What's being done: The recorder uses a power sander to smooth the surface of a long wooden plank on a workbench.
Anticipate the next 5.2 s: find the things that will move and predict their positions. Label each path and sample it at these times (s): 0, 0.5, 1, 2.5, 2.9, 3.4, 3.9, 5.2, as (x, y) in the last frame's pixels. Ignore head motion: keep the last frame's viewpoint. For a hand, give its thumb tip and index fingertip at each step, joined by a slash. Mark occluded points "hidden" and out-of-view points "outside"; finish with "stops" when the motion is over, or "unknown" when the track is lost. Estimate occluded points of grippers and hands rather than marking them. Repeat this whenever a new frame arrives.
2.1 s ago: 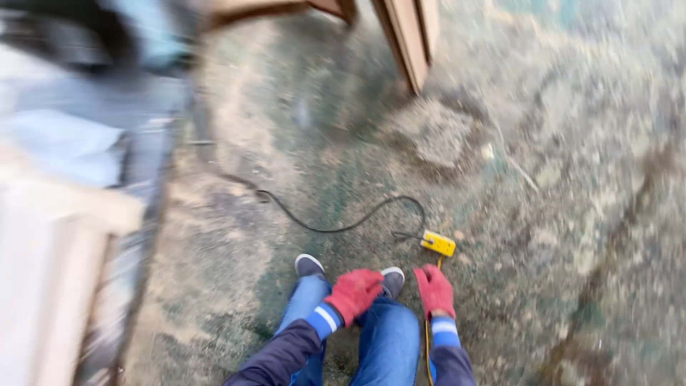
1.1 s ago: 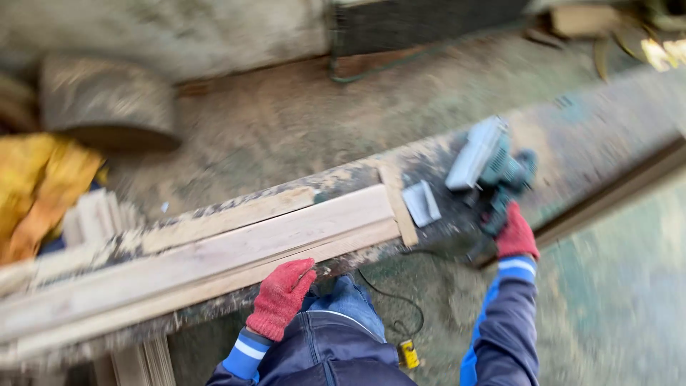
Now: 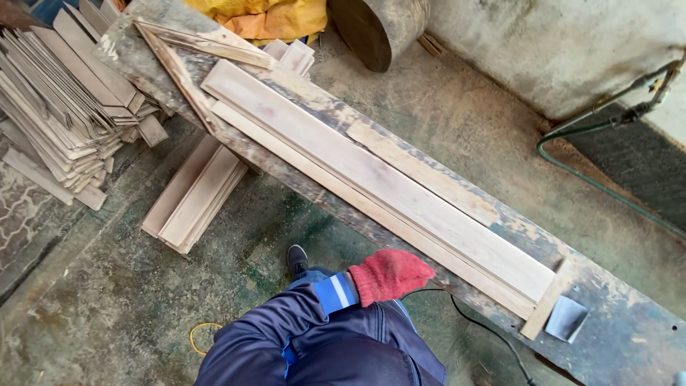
teal power sander: (571, 312) (465, 243) (353, 199) (279, 144) (272, 137) (339, 161) (332, 168) (331, 173)
left hand: (425, 284)/(433, 273) (380, 318)/(413, 283) (387, 225)/(397, 224) (316, 139)/(327, 156) (317, 140)/(318, 154) (369, 170)/(385, 186) (354, 174)/(374, 179) (346, 182)/(367, 187)

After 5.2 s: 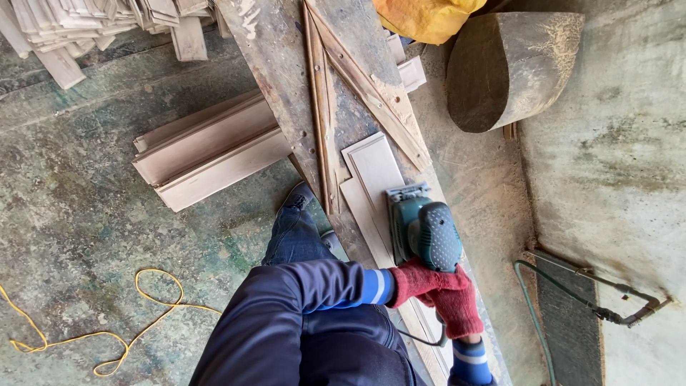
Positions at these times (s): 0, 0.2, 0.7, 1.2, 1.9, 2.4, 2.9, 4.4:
teal power sander: (427, 233) (437, 246) (402, 190) (380, 145) (422, 238) (452, 309) (422, 259) (395, 256)
left hand: (460, 283)/(452, 275) (464, 294)/(455, 285) (449, 233)/(426, 225) (430, 183)/(413, 181) (466, 287)/(439, 272) (477, 373)/(468, 364) (457, 315)/(438, 296) (439, 301)/(422, 277)
right hand: (427, 282)/(438, 265) (433, 295)/(443, 277) (408, 231)/(418, 223) (389, 185)/(396, 177) (421, 286)/(432, 269) (438, 356)/(450, 342) (419, 307)/(431, 287) (395, 300)/(403, 286)

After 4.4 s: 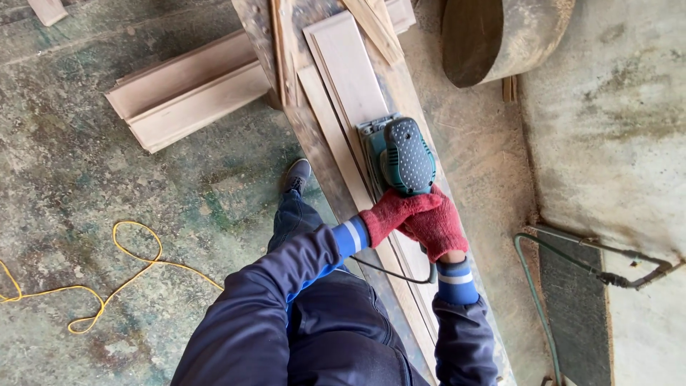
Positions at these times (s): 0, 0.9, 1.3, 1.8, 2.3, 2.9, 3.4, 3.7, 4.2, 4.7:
teal power sander: (400, 157) (456, 290) (442, 234) (407, 143) (349, 28) (381, 85) (433, 181) (455, 261) (453, 300) (412, 193)
left hand: (446, 194)/(428, 188) (484, 351)/(475, 348) (475, 283)/(462, 276) (449, 176)/(429, 176) (402, 46)/(388, 66) (440, 118)/(418, 126) (476, 229)/(453, 215) (495, 319)/(466, 297) (469, 363)/(461, 343) (449, 248)/(430, 224)
right hand: (402, 195)/(409, 187) (446, 329)/(457, 309) (436, 287)/(449, 263) (408, 192)/(417, 178) (367, 95)/(378, 79) (388, 133)/(399, 123) (425, 234)/(431, 230) (438, 308)/(451, 297) (434, 344)/(445, 333) (399, 255)/(406, 247)

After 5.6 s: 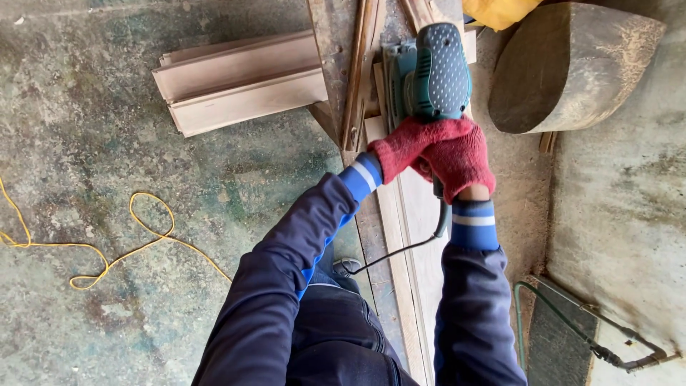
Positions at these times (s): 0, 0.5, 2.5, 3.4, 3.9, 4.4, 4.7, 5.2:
teal power sander: (431, 77) (440, 152) (484, 292) outside outside outside outside outside
left hand: (464, 133)/(465, 137) (491, 195)/(462, 181) (483, 343)/(468, 321) outside outside outside outside outside
right hand: (418, 152)/(436, 135) (429, 212)/(443, 192) (500, 344)/(483, 335) outside outside outside outside outside

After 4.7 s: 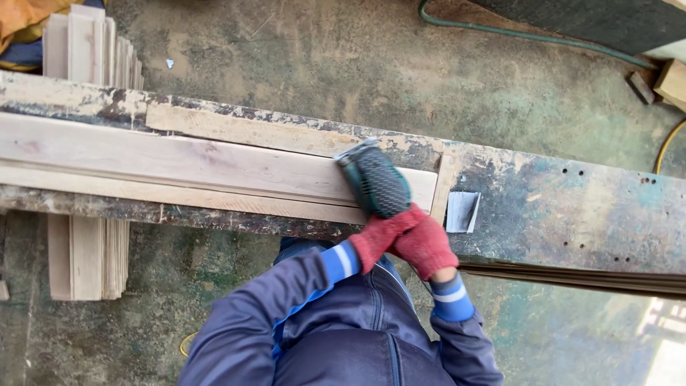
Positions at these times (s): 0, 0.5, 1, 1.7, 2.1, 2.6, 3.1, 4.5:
teal power sander: (374, 180) (445, 190) (383, 182) (213, 160) (193, 150) (310, 183) (412, 193) (266, 180)
left hand: (414, 219)/(416, 210) (494, 247)/(467, 236) (412, 226)/(416, 217) (260, 173)/(268, 166) (232, 157)/(244, 158) (362, 192)/(357, 191) (445, 235)/(448, 219) (314, 194)/(319, 189)
right hand: (389, 227)/(399, 212) (425, 248)/(440, 229) (387, 237)/(401, 221) (231, 189)/(247, 178) (231, 183)/(249, 169) (333, 228)/(344, 202) (411, 242)/(425, 231) (285, 213)/(297, 200)

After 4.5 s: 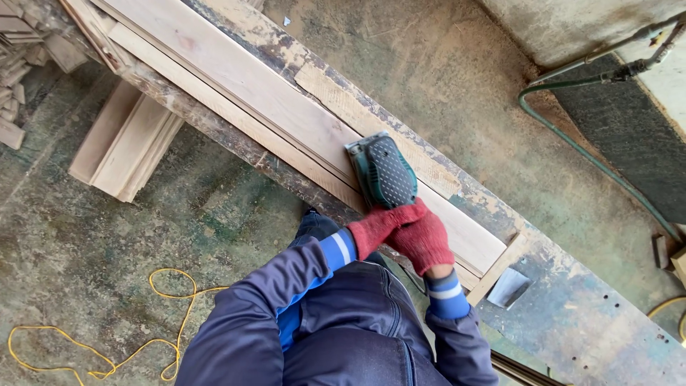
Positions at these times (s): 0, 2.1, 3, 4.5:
teal power sander: (384, 172) (383, 155) (484, 243) (236, 70)
left hand: (429, 208)/(419, 203) (435, 164)/(421, 169) (531, 293)/(528, 289) (279, 79)/(292, 91)
right hand: (396, 212)/(401, 204) (429, 166)/(407, 167) (497, 302)/(505, 275) (245, 110)/(259, 87)

